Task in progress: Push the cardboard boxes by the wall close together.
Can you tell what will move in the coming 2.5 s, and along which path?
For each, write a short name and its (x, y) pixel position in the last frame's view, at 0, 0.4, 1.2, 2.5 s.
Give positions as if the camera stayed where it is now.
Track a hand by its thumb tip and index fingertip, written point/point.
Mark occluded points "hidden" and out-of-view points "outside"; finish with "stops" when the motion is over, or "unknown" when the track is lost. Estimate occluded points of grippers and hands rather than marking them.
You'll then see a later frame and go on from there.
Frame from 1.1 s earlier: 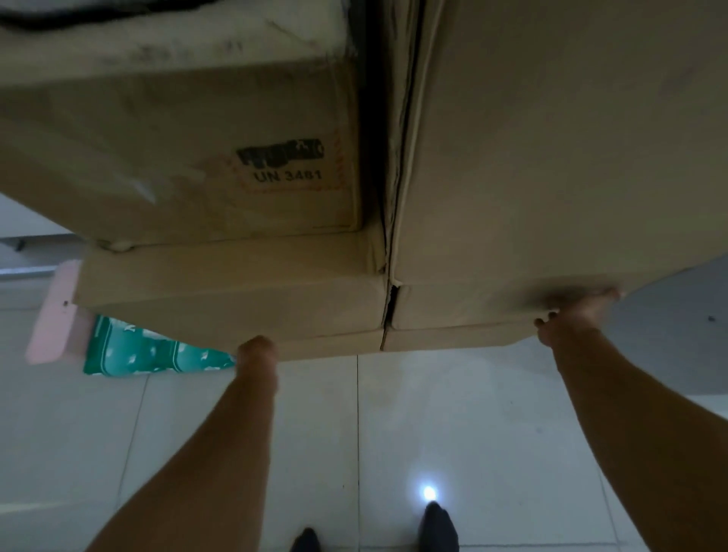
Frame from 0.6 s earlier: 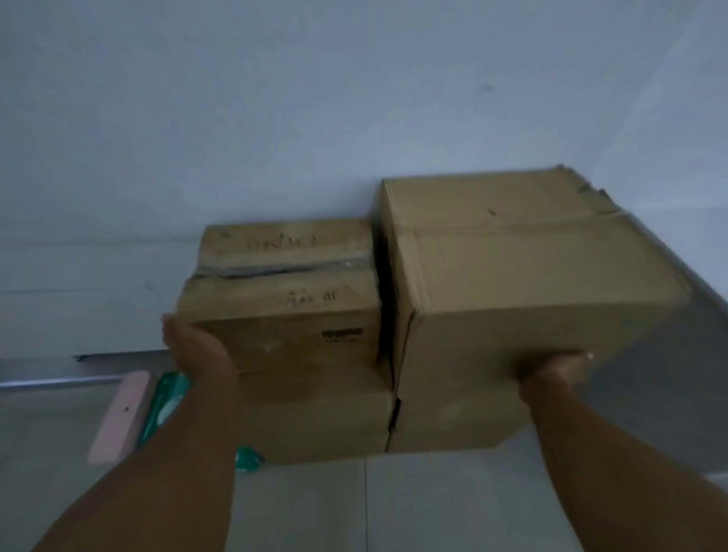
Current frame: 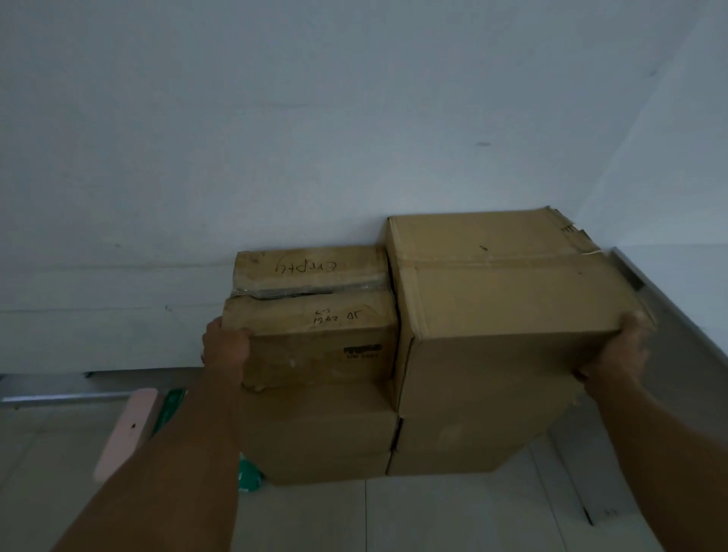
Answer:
small cardboard box marked 'Empty': (313, 316) (317, 318) (323, 314) (333, 315)
large plain cardboard box: (510, 310) (515, 310) (538, 308) (538, 308)
left hand: (247, 327)/(223, 318) (249, 331)/(228, 319) (349, 318)/(323, 302) (306, 274)/(288, 238)
right hand: (633, 312)/(629, 335) (646, 303)/(644, 318) (442, 284)/(468, 265) (425, 246)/(449, 237)

